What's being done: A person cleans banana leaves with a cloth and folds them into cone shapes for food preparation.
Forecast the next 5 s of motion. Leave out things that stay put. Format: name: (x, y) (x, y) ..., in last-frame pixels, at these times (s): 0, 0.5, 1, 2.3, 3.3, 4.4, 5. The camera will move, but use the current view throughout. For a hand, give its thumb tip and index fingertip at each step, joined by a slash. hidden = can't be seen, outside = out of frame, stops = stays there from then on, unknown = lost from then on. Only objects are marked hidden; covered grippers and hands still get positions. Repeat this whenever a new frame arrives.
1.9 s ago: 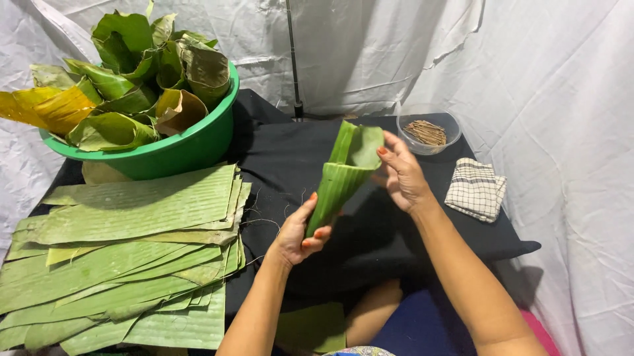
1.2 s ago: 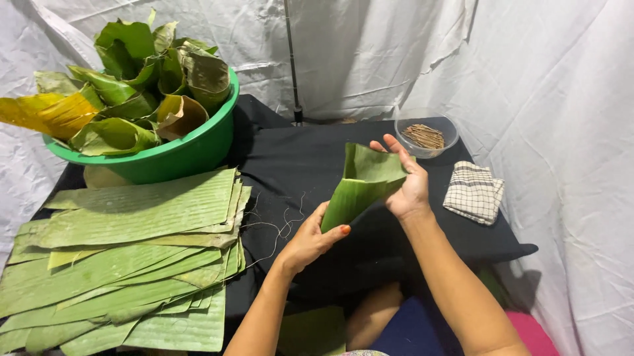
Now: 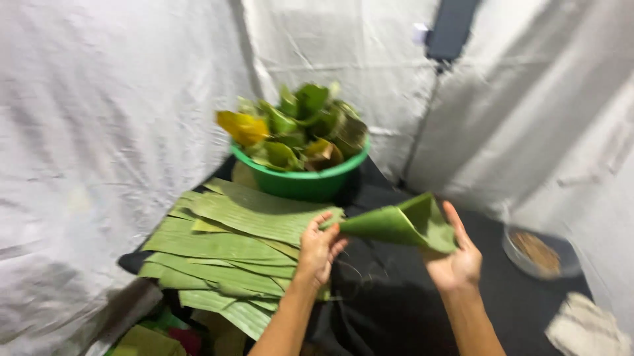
rolled green banana leaf cone: (404, 223) (364, 193) (327, 113) (281, 105) (278, 121) stops
flat banana leaf with split end: hidden hidden hidden hidden hidden (249, 244) (243, 231)
left hand: (336, 223)/(329, 214) (300, 192)/(291, 181) (296, 112)/(285, 114) (277, 110)/(278, 101) (226, 161)/(228, 156) (205, 237)/(170, 222) (164, 222)/(162, 227)
right hand: (458, 226)/(449, 205) (413, 191)/(402, 171) (368, 101)/(365, 85) (272, 91)/(279, 68) (285, 181)/(283, 167) (314, 246)/(320, 230) (318, 227)/(318, 227)

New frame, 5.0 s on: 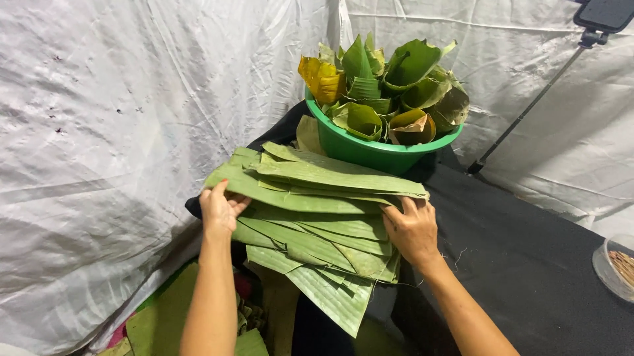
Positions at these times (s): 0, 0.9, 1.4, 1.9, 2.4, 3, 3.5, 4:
flat banana leaf with split end: (302, 201) (291, 229) (280, 252) (296, 236) (330, 233) (339, 237) (350, 239) (386, 242)
left hand: (224, 177)/(221, 180) (241, 238)/(239, 230) (214, 260)/(219, 262) (189, 236)/(195, 212) (234, 203)/(241, 195) (245, 200)/(245, 190) (270, 192)/(276, 179) (309, 197)/(314, 184)
right hand: (386, 212)/(387, 212) (389, 265)/(384, 267) (364, 277)/(360, 260) (385, 264)/(379, 246) (419, 260)/(412, 255) (424, 263)/(425, 246) (433, 270)/(432, 252) (469, 275)/(469, 257)

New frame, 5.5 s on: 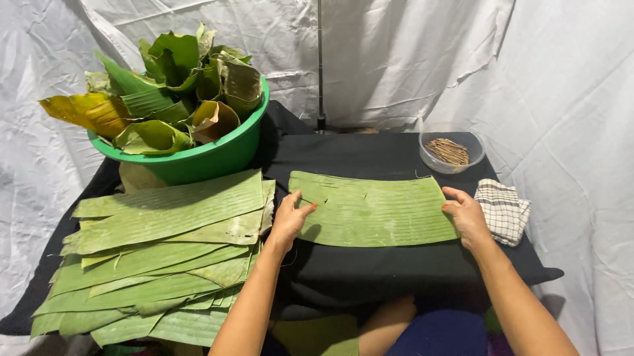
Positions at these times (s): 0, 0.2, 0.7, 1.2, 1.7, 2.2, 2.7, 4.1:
flat banana leaf with split end: (371, 211) (365, 211) (363, 210) (367, 209) (365, 209) (364, 209) (362, 210) (356, 208)
white checkered cloth: (502, 211) (502, 211) (502, 211) (506, 208) (435, 189) (427, 198) (428, 200) (368, 209)
left hand: (316, 205)/(300, 191) (316, 217)/(301, 193) (337, 211)/(323, 194) (335, 211)/(322, 193) (333, 211)/(321, 194) (324, 211)/(321, 193) (324, 212)/(320, 193) (391, 221)/(383, 194)
right hand: (445, 208)/(446, 188) (431, 208)/(432, 186) (406, 212)/(410, 195) (459, 202)/(474, 185) (430, 193)/(411, 172) (405, 200)/(397, 183) (409, 204)/(400, 185) (412, 207)/(412, 191)

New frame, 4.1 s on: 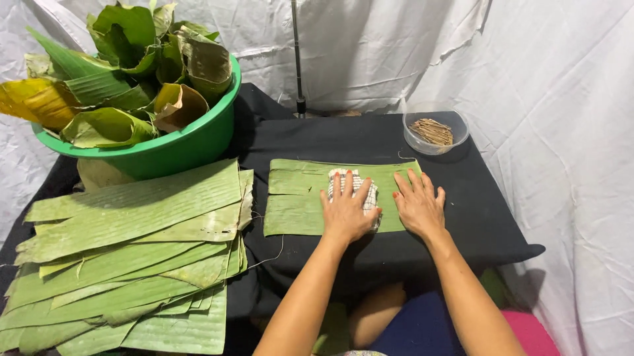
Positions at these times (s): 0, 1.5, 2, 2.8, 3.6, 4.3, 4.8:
flat banana leaf with split end: (342, 197) (345, 198) (353, 196) (350, 199) (352, 165) (343, 190) (338, 192)
white checkered cloth: (354, 198) (293, 194) (352, 206) (466, 191) (472, 200) (443, 174) (398, 174)
left hand: (378, 210)/(369, 181) (311, 202)/(302, 178) (308, 192)/(299, 171) (286, 189)/(262, 168) (253, 181)/(268, 169) (314, 211)/(305, 189) (317, 217)/(306, 192)
right hand: (398, 193)/(398, 177) (396, 194)/(395, 178) (397, 189)/(397, 176) (445, 185)/(439, 178) (453, 163)/(454, 159) (441, 174)/(433, 159) (377, 176)/(371, 160)

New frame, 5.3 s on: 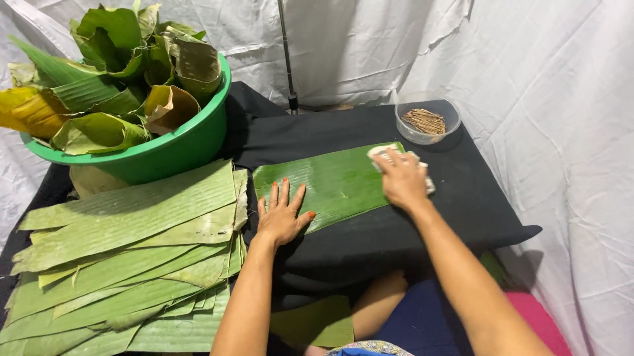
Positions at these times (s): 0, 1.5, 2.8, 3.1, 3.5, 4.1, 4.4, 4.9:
white checkered cloth: (401, 169) (376, 172) (400, 173) (346, 190) (343, 184) (323, 195) (304, 197) (332, 188)
left hand: (314, 211)/(302, 187) (307, 212)/(298, 186) (306, 212)/(298, 186) (297, 198)/(293, 180) (370, 199)/(365, 180) (338, 215)/(344, 196) (322, 211)/(314, 175) (284, 196)/(273, 169)
right hand: (387, 174)/(373, 156) (367, 178)/(351, 161) (388, 179)/(380, 162) (394, 168)/(387, 155) (389, 178)/(386, 161) (388, 179)/(385, 163) (387, 176)/(383, 161) (343, 199)/(332, 186)

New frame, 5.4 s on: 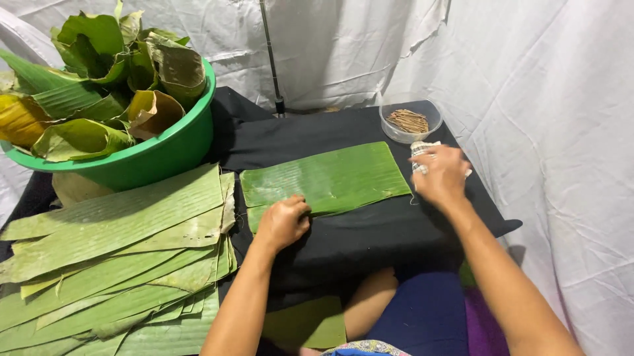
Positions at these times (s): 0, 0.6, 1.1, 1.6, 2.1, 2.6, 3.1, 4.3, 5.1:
flat banana leaf with split end: (327, 184) (319, 187) (341, 131) (327, 201) (326, 207) (325, 198) (320, 193) (330, 187) (337, 196)
left hand: (306, 222)/(307, 213) (289, 195)/(284, 185) (256, 180)/(240, 164) (293, 210)/(277, 193) (292, 217)/(290, 208) (285, 210)/(289, 195) (276, 209)/(281, 193) (292, 199)/(293, 186) (298, 182)/(305, 169)
right hand: (418, 175)/(412, 164) (373, 190)/(359, 189) (389, 177)/(387, 164) (460, 192)/(469, 179) (518, 199)/(509, 219) (393, 185)/(390, 176) (401, 160)/(398, 158) (355, 175)/(355, 168) (370, 168)/(368, 163)

